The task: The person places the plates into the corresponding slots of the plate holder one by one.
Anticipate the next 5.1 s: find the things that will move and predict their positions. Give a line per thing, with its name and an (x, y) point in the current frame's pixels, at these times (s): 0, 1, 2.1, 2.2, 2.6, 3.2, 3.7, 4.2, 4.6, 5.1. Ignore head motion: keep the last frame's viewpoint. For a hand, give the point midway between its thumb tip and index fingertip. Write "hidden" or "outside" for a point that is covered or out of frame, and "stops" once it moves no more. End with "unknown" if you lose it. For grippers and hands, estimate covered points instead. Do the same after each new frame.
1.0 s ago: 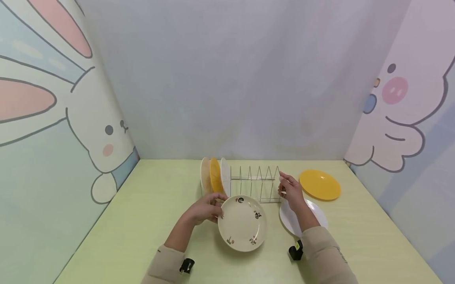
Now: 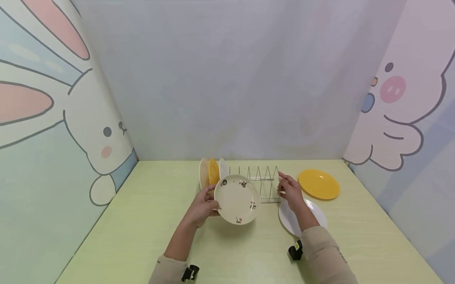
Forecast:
cream plate with floral pattern: (237, 200) (222, 167) (231, 174) (232, 175) (234, 177) stops
left hand: (219, 197) (208, 175) (225, 179) (228, 180) (231, 183) (234, 183) (234, 184) (228, 190) (216, 193) (195, 191)
right hand: (281, 176) (281, 176) (281, 176) (281, 176) (281, 176) (281, 176) (281, 176) (284, 180) (283, 194) (286, 211)

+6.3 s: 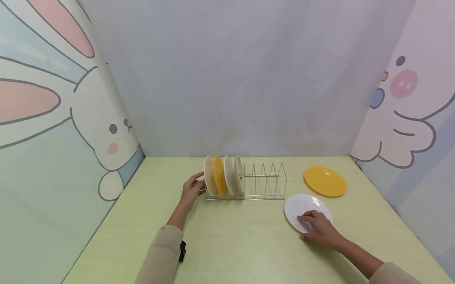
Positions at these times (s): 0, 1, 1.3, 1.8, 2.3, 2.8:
white plate: (308, 212) (303, 206) (306, 202) (304, 196) (301, 197) (290, 188)
right hand: (301, 231) (304, 219) (314, 206) (318, 194) (315, 194) (303, 186)

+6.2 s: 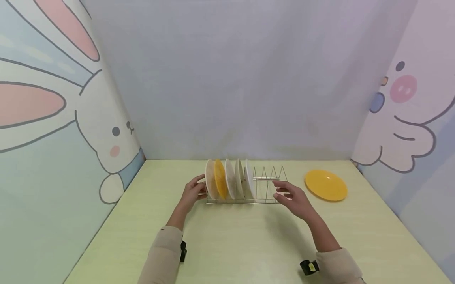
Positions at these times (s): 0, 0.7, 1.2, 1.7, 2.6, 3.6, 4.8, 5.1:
yellow plate: (326, 185) (326, 185) (326, 185) (326, 185) (326, 184) (318, 180) (281, 167) (274, 165)
right hand: (276, 191) (301, 190) (312, 188) (316, 188) (318, 195) (332, 175) (294, 167) (287, 166)

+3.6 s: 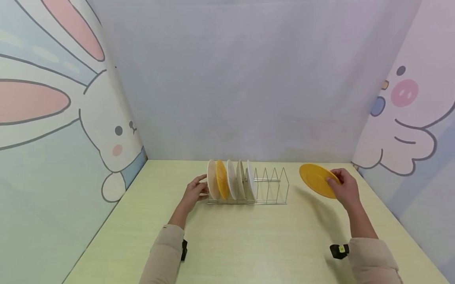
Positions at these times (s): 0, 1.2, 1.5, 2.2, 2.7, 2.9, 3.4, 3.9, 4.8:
yellow plate: (320, 181) (283, 167) (276, 165) (267, 165) (263, 170) (262, 173) (260, 177) (260, 177) (261, 181)
right hand: (334, 177) (296, 168) (288, 167) (277, 173) (268, 179) (267, 182) (263, 185) (261, 186) (288, 179)

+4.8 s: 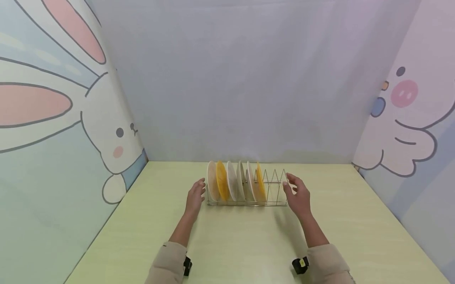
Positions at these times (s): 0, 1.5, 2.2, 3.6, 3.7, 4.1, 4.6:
white plate: (250, 181) (247, 188) (239, 188) stops
yellow plate: (261, 182) (259, 191) (253, 197) stops
metal wire plate rack: (247, 195) (246, 203) (245, 204) (245, 209) stops
right hand: (288, 180) (282, 206) (294, 195) (284, 207) (285, 207) (286, 188) (267, 183)

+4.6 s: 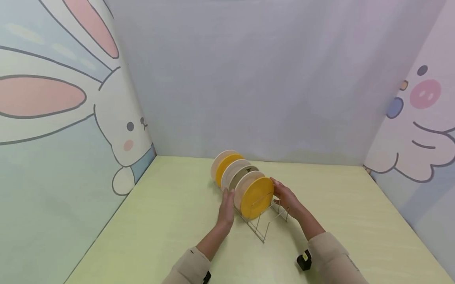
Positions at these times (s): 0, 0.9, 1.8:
cream plate with floral pattern: (238, 177) (246, 171) (248, 171)
white plate: (243, 185) (248, 178) (250, 178)
right hand: (274, 182) (273, 195) (272, 186)

